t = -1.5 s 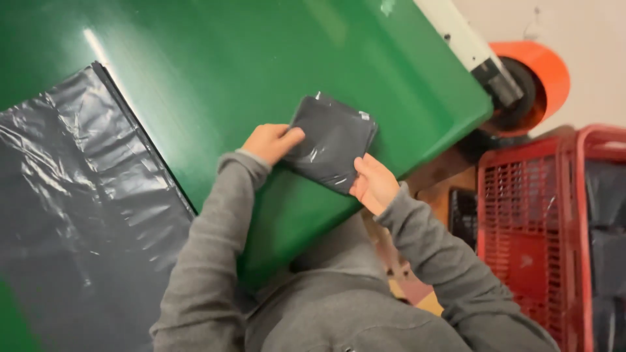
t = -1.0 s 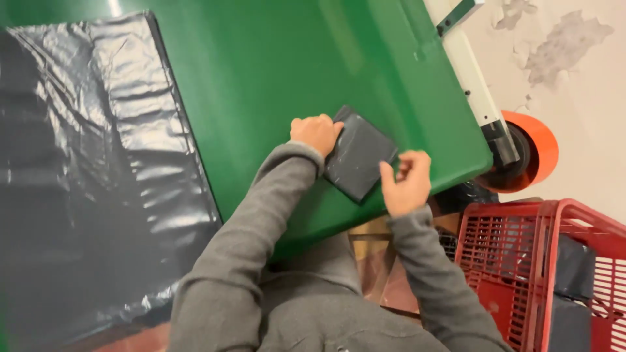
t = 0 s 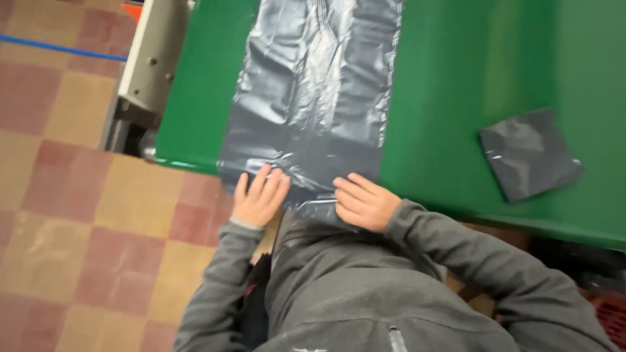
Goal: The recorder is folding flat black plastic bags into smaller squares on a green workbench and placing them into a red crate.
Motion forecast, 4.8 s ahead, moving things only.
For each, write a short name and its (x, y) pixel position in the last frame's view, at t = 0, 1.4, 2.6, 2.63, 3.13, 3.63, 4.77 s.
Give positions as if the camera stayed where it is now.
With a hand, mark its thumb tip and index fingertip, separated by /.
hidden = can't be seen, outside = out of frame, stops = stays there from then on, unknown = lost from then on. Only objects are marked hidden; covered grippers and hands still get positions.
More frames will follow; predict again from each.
black plastic bag: (530, 154) (530, 154) (530, 154) (530, 154) (530, 154) hidden outside
black plastic bag: (313, 88) (365, 54) (386, 99) (383, 100) (411, 120) (601, 155) outside
left hand: (274, 190)/(281, 176) (306, 8)/(332, 29) (338, 67)/(350, 105) (335, 61)/(351, 101) (394, 104)/(387, 94) (576, 124)/(562, 113) unknown
right hand: (353, 205)/(340, 194) (403, 12)/(406, 5) (377, 147)/(369, 142) (380, 141)/(375, 139) (407, 152)/(399, 148) (608, 172)/outside outside

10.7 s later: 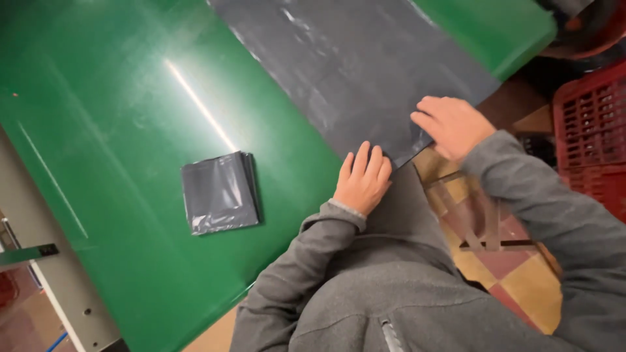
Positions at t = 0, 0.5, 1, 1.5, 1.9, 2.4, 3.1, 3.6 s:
black plastic bag: (357, 64) (308, 86) (291, 93) (291, 65) (319, 56) (330, 61) (351, 80) (358, 83)
left hand: (381, 181)/(381, 159) (253, 141)/(250, 140) (219, 84)/(212, 91) (264, 99)/(265, 88) (256, 101)/(264, 85) (293, 129)/(291, 128) (314, 60)/(329, 99) (332, 75)/(319, 71)
right hand: (435, 146)/(416, 116) (379, 54)/(372, 49) (286, 19)/(281, 9) (295, 1)/outside (374, 63)/(366, 55) (375, 87)/(362, 72) (364, 131)/(354, 123) (380, 98)/(387, 95)

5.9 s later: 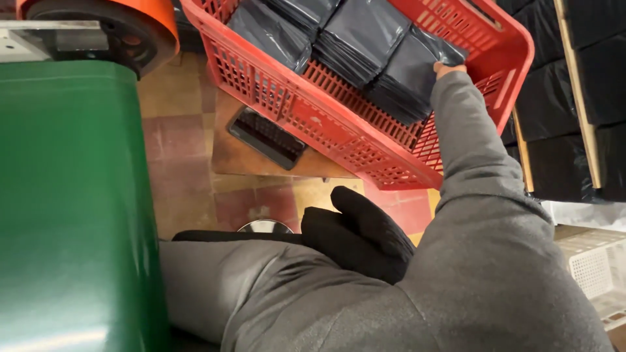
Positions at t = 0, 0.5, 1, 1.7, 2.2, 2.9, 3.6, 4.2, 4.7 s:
right hand: (436, 63)/(456, 59) (357, 93)/(345, 57) unknown

